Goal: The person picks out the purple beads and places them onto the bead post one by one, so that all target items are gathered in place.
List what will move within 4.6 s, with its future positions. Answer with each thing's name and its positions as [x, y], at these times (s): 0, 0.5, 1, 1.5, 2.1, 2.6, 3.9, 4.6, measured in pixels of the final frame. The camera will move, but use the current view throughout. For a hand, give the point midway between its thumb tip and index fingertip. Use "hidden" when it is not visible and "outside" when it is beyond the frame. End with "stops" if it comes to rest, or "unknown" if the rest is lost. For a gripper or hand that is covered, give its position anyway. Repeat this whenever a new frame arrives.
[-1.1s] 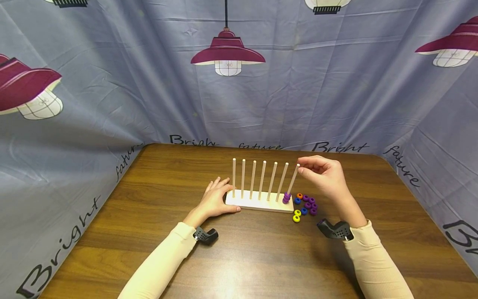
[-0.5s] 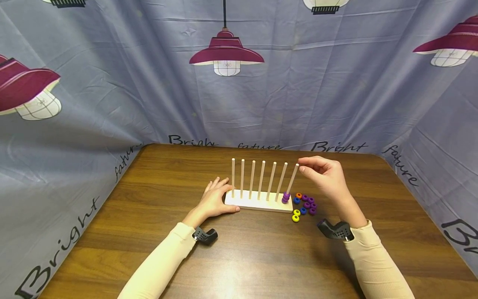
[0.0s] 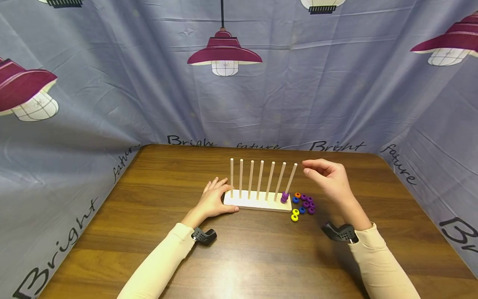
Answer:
right hand: [310, 167] [321, 174] [321, 178] [315, 184] [312, 190] [309, 195] stops

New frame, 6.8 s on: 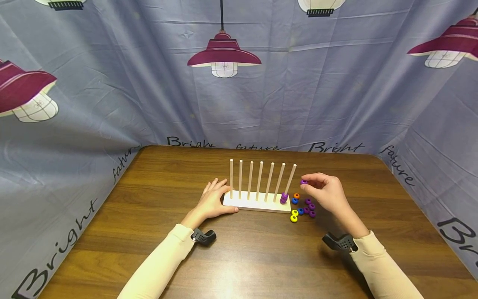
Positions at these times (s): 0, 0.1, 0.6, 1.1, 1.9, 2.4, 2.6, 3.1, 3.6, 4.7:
purple bead: [304, 182] [304, 180] [308, 172] [307, 165] [298, 162] [296, 162] [294, 164] [294, 166] [294, 167] [285, 193]
right hand: [307, 183] [308, 182] [312, 173] [311, 165] [302, 162] [300, 163] [298, 164] [297, 167] [297, 168] [302, 168]

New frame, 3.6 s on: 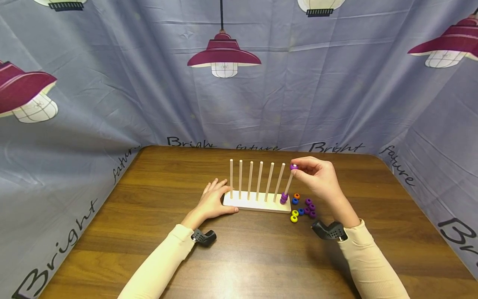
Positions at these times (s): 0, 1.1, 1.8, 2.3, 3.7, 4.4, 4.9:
purple bead: [294, 167] [285, 194] stops
right hand: [297, 168] [302, 168] [312, 178] [319, 191] [318, 206] stops

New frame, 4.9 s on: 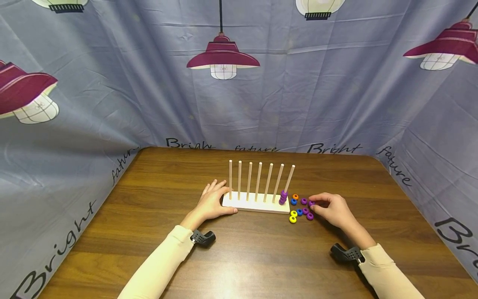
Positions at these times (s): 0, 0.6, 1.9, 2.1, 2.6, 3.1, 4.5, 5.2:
purple bead: [311, 203] [312, 202] [310, 197] [309, 195] [308, 189] [309, 176] [295, 163] [292, 167]
right hand: [316, 205] [316, 204] [314, 198] [313, 197] [311, 191] [313, 177] [300, 165] [296, 168]

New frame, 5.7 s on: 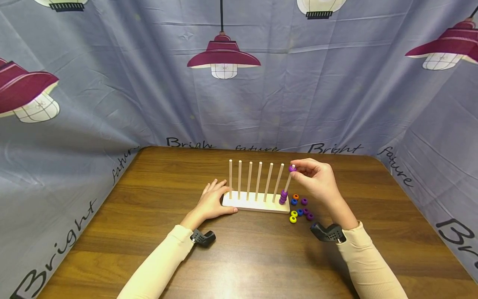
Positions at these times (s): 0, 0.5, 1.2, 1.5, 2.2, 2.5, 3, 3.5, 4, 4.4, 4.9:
purple bead: [292, 169] [290, 174] [286, 190] stops
right hand: [297, 169] [298, 169] [303, 171] [308, 178] [315, 192] [313, 196] [311, 198] [309, 200] stops

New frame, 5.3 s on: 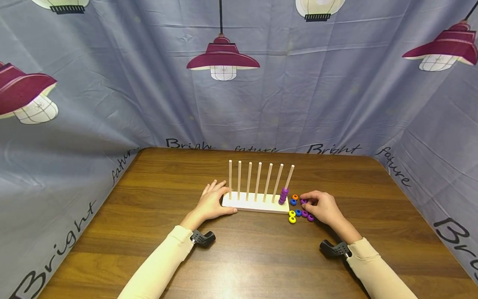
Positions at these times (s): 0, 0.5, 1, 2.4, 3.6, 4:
purple bead: [303, 201] [304, 200] [306, 198] [304, 183] [304, 170] [302, 167]
right hand: [308, 203] [308, 201] [309, 199] [308, 184] [308, 170] [308, 166]

